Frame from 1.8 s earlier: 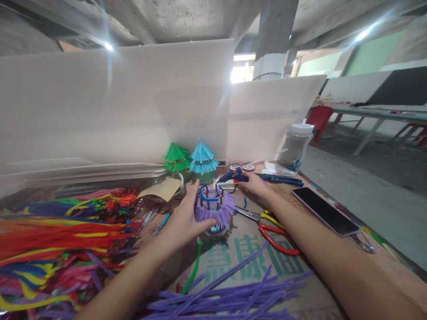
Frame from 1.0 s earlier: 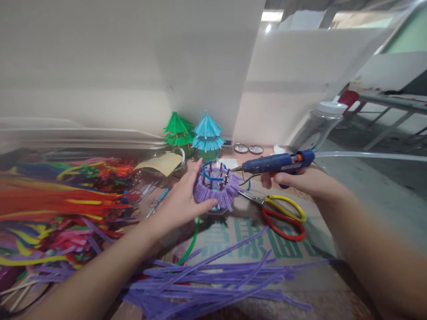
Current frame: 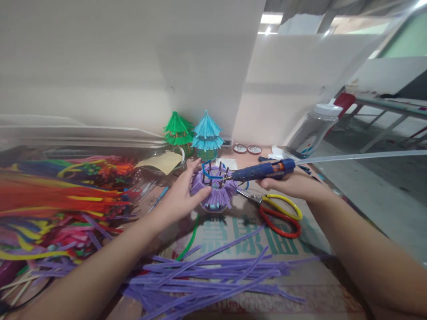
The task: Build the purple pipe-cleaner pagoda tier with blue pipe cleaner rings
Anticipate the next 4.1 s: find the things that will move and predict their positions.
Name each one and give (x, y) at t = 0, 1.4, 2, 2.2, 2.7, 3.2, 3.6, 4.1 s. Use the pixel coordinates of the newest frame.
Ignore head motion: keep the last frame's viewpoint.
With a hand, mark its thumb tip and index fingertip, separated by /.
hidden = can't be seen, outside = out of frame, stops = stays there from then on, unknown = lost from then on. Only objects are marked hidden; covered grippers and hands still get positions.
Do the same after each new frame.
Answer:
blue hot glue gun: (263, 171) (263, 171) (265, 169) (262, 170) (255, 152) (243, 154) stops
right hand: (255, 183)/(258, 183) (254, 183)/(254, 177) (258, 182)/(266, 189) (257, 182)/(263, 190) (251, 158)/(251, 157) (240, 161)/(241, 158) (256, 166)/(252, 163) (235, 194)/(228, 190)

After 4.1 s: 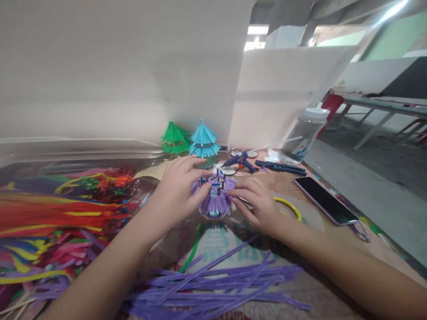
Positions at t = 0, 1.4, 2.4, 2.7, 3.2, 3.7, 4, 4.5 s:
left hand: (210, 182)/(212, 176) (210, 184)/(210, 185) (204, 177)/(199, 180) (210, 184)/(211, 188) (211, 185)/(212, 187) (212, 185)/(215, 186) (211, 187)/(218, 174) (209, 185)/(219, 175)
right hand: (233, 200)/(226, 197) (225, 212)/(215, 197) stops

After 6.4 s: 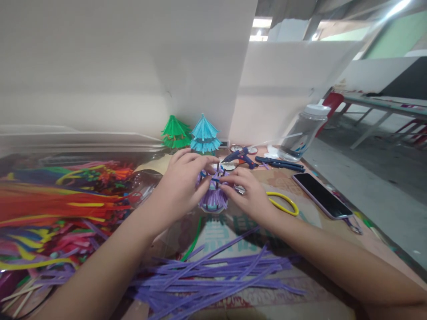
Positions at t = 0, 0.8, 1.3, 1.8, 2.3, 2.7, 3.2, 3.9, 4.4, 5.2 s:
purple pipe-cleaner pagoda: (213, 191) (214, 193) (214, 192) (214, 193) (212, 192) (212, 192) (210, 193) (206, 194) (201, 191) (202, 195)
left hand: (210, 175)/(218, 166) (214, 177)/(222, 169) (211, 173)/(217, 162) (198, 193)/(196, 197) (173, 204)/(178, 187) (173, 207)/(170, 210) (170, 207)/(177, 202) (180, 203)/(186, 198) (185, 208)/(182, 196) (181, 205)/(178, 186)
right hand: (220, 185)/(217, 182) (218, 185)/(216, 187) (222, 184)/(221, 187) (234, 226)/(239, 228) (235, 210)/(237, 215) (235, 210)/(236, 215) unknown

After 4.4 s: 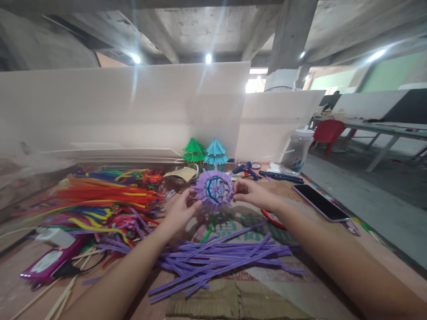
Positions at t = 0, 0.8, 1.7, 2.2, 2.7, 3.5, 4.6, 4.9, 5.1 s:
purple pipe-cleaner pagoda: (214, 189) (215, 193) hidden hidden (217, 194) (223, 194) stops
short blue pipe cleaner: hidden hidden hidden hidden hidden (245, 177) (239, 166) stops
right hand: (231, 201)/(236, 194) (236, 209)/(236, 204) (244, 182)/(246, 184) (245, 198)/(242, 194) (243, 196)/(240, 194) (254, 175)/(241, 155) (271, 172)/(258, 169) (271, 173)/(257, 173) (269, 170)/(257, 167)

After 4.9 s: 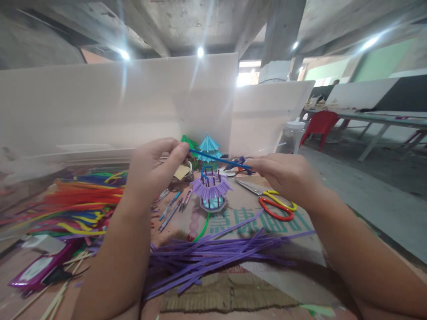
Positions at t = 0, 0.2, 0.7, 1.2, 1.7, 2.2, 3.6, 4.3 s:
short blue pipe cleaner: (220, 160) (223, 159) (218, 153) (221, 152) (225, 157) (238, 165) (232, 173) (231, 174)
left hand: (186, 145)/(189, 161) (191, 149)/(191, 164) (182, 142)/(184, 156) (179, 138)/(183, 152) (205, 154)/(204, 167) (209, 183)/(205, 152) (213, 185)/(214, 167) (213, 183)/(217, 175)
right hand: (258, 166)/(245, 167) (256, 164)/(245, 161) (261, 161)/(246, 158) (271, 157)/(256, 161) (248, 166)/(240, 153) (238, 166)/(235, 172) (232, 175)/(231, 180) (232, 176)/(230, 180)

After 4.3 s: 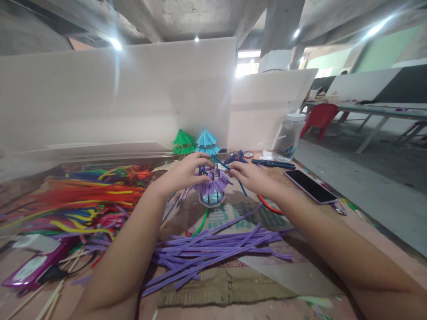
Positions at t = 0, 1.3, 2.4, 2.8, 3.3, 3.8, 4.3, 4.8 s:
short blue pipe cleaner: (230, 169) (220, 161) (228, 169) (211, 168) stops
left hand: (210, 179)/(214, 170) (205, 153)/(206, 157) (224, 172)/(222, 174) (204, 158)/(206, 159) (204, 168)/(206, 169) (206, 168)/(208, 169) stops
right hand: (230, 171)/(228, 175) (237, 162)/(231, 165) (232, 169)/(228, 169) (223, 164)/(217, 167) (217, 165)/(212, 169) stops

